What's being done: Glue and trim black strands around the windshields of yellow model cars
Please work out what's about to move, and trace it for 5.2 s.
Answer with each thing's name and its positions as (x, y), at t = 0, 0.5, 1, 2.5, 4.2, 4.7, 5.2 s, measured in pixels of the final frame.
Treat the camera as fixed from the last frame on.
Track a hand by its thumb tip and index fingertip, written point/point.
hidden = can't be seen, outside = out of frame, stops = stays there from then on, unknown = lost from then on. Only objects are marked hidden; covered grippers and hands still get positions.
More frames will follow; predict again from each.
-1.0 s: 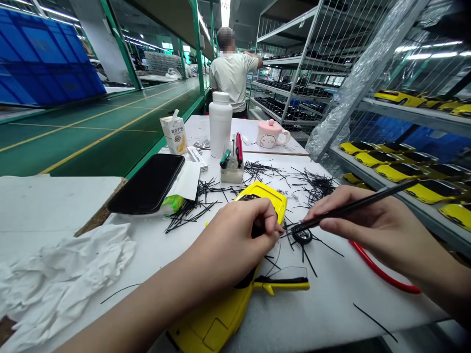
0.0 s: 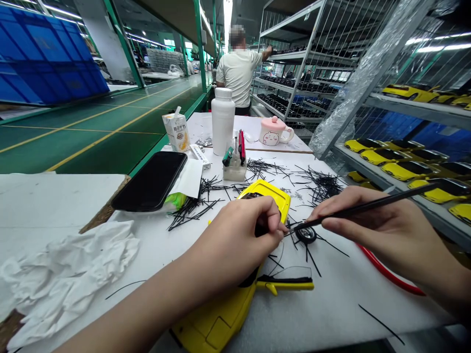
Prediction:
long black tweezers: (364, 206) (320, 226) (317, 230) (315, 227) (319, 233) (331, 246) (343, 258)
left hand: (281, 234)/(269, 237) (255, 202)/(248, 200) (262, 205)/(260, 195) (262, 208)/(270, 196) (267, 209)/(273, 200) (262, 168)/(210, 217) (277, 168)/(232, 226)
right hand: (314, 222)/(316, 221) (297, 250)/(294, 249) (287, 252)/(285, 249) (283, 248)/(281, 246) (285, 251)/(285, 252) unknown

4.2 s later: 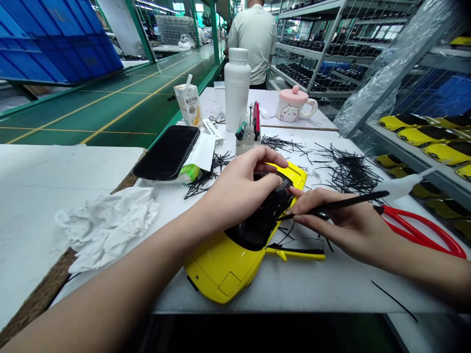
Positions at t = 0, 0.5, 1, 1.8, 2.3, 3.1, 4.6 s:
yellow model car: (250, 227) (251, 229) (248, 236) (235, 247) (234, 243) (247, 224) (249, 233)
long black tweezers: (335, 205) (345, 219) (355, 231) stops
thin metal pin tool: (249, 117) hidden hidden hidden (249, 124) (328, 169) (306, 214)
left hand: (279, 180)/(287, 170) (280, 114)/(218, 175) (298, 111)/(241, 184) unknown

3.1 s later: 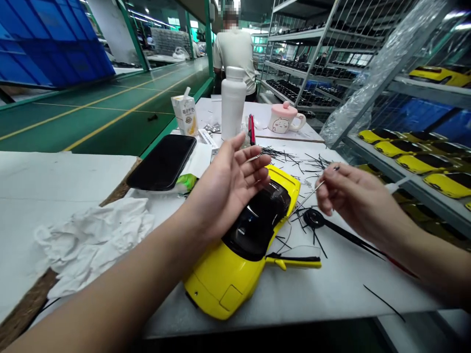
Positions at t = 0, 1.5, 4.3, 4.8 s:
yellow model car: (249, 235) (252, 245) (265, 221) (265, 221)
thin metal pin tool: (324, 181) (325, 224) hidden hidden
left hand: (244, 134)/(257, 150) (319, 147)/(282, 193) outside unknown
right hand: (321, 169)/(327, 184) (318, 213)/(314, 230) unknown

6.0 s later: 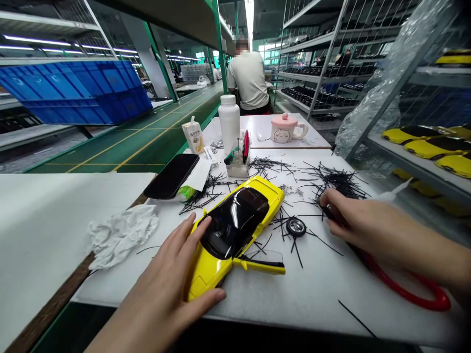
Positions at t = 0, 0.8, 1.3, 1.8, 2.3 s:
yellow model car: (232, 230) (236, 222) (237, 223) (238, 224) (233, 233)
left hand: (216, 287)/(209, 222) (236, 258)/(229, 209) (238, 262)/(227, 211) (238, 262)/(226, 212) (236, 268)/(223, 216)
right hand: (331, 220)/(332, 219) (305, 237)/(281, 228) (305, 236)/(281, 227) (299, 238)/(279, 227) (298, 242)/(281, 228)

